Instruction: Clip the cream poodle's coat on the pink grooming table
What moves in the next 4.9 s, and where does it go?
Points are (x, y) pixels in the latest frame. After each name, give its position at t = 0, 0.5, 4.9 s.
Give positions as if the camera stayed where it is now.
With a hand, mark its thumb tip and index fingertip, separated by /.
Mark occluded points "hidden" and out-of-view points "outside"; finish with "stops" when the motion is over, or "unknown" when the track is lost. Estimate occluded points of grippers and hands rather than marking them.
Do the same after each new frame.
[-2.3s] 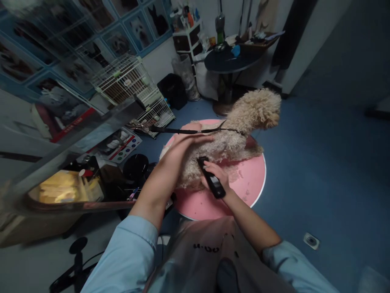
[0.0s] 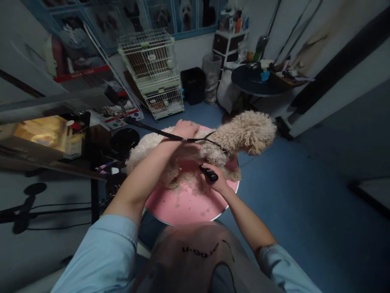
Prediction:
black electric hair clipper: (209, 173) (231, 159) (248, 152)
cream poodle: hidden (192, 144) (199, 151)
right hand: (204, 173)/(205, 165) (221, 162)/(224, 155) (244, 159)/(240, 155)

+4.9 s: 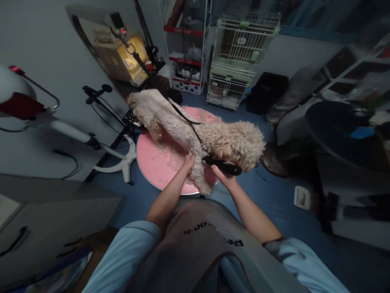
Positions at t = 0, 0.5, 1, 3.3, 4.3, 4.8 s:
black electric hair clipper: (222, 166) (212, 163) (210, 169) hidden (215, 162) (225, 181)
right hand: (212, 167)/(215, 163) (206, 170)/(209, 169) (205, 178)/(208, 177) unknown

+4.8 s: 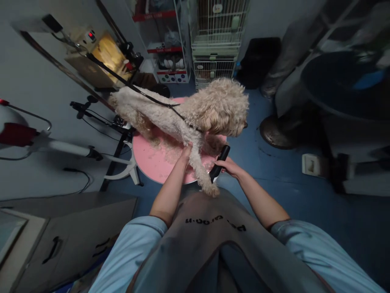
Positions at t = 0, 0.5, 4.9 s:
black electric hair clipper: (219, 164) (218, 153) (201, 158)
right hand: (215, 161)/(216, 162) (207, 153)/(213, 156) (202, 161)/(202, 157)

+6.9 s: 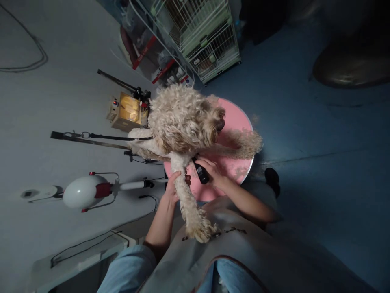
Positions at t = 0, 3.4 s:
black electric hair clipper: (200, 171) (214, 171)
right hand: (199, 171)/(193, 164) (215, 173)/(205, 166)

